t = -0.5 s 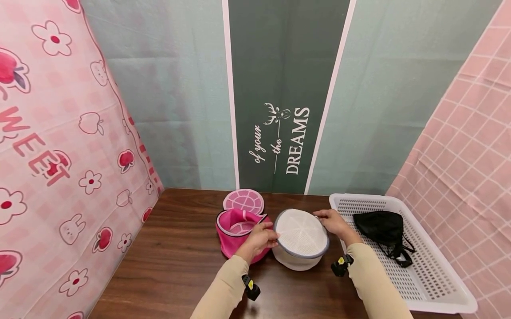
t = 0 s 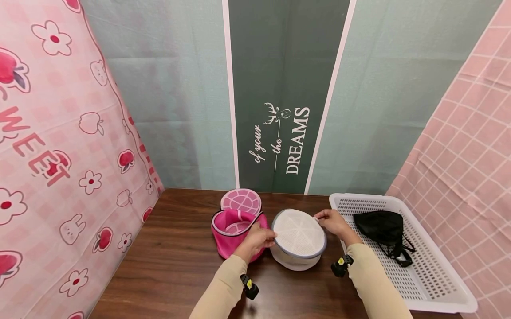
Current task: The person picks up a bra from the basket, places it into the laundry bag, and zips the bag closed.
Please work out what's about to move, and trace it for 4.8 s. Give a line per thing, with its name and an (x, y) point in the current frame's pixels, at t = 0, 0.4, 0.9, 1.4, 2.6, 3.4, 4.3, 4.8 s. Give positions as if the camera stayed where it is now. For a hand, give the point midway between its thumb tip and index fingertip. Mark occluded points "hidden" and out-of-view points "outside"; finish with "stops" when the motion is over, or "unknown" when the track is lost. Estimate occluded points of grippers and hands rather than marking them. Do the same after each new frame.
left hand: (277, 232) (276, 234) (278, 226) (288, 210) (298, 218) (289, 215) (280, 215) (278, 217)
right hand: (323, 223) (323, 222) (323, 221) (321, 218) (315, 216) (320, 220) (324, 220) (326, 220)

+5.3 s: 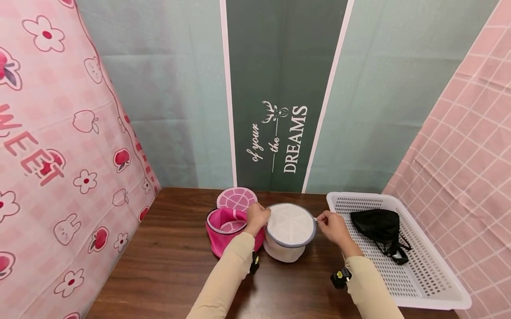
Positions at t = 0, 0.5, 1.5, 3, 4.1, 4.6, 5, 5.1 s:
left hand: (272, 215) (272, 216) (287, 205) (305, 216) (300, 210) (287, 208) (283, 210) (283, 209)

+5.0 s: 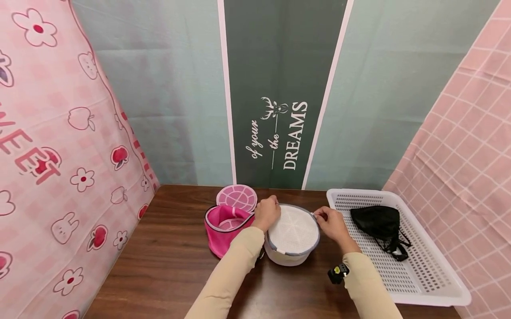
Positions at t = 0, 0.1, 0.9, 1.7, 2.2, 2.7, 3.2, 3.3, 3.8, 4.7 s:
left hand: (282, 207) (283, 207) (268, 208) (273, 202) (288, 197) (295, 204) (293, 207) (293, 207) (289, 206) (286, 208)

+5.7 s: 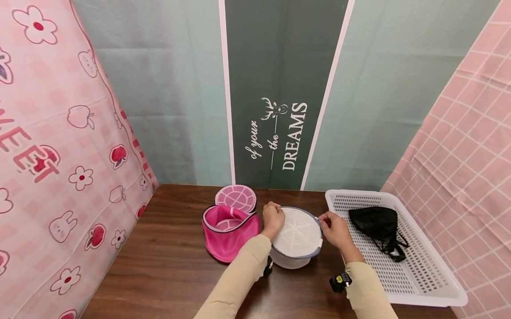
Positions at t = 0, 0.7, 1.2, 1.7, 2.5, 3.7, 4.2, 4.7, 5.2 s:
left hand: (285, 210) (278, 209) (281, 208) (285, 210) (270, 219) (232, 217) (222, 218) (214, 222) (214, 224)
right hand: (328, 223) (329, 229) (333, 227) (334, 228) (351, 230) unknown

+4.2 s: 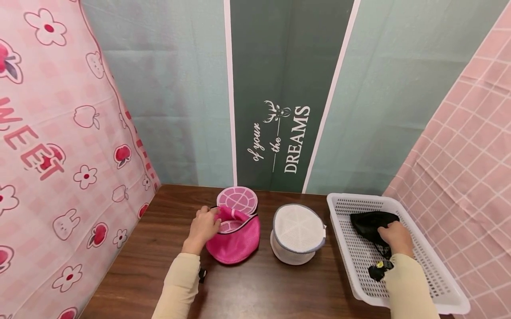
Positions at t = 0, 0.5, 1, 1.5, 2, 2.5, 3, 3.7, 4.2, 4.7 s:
black bra: (374, 226) (374, 226) (369, 227) (363, 229) (364, 226) (364, 224) (367, 220) (370, 206) (361, 199) (352, 192)
left hand: (223, 219) (215, 223) (215, 225) (217, 225) (216, 226) (220, 225) (219, 225) (216, 225) stops
right hand: (396, 231) (400, 235) (392, 240) (393, 239) (389, 237) (390, 238) (392, 234) (397, 221) (387, 213) (378, 204)

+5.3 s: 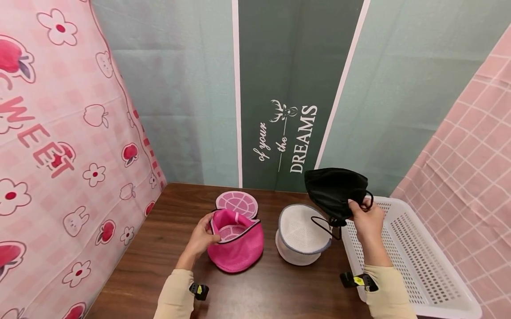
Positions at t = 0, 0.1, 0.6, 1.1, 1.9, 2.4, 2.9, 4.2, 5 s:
pink mesh laundry bag: (236, 237) (236, 238) (236, 238) (237, 239) (239, 241) (241, 242) (240, 248) (240, 244) (238, 243)
black bra: (336, 191) (332, 189) (308, 190) (287, 190) (262, 190) (251, 192) (237, 210) (240, 221) (236, 229)
right hand: (360, 205) (358, 206) (334, 205) (312, 204) (280, 202) (264, 203) (254, 214) (260, 216) (246, 222)

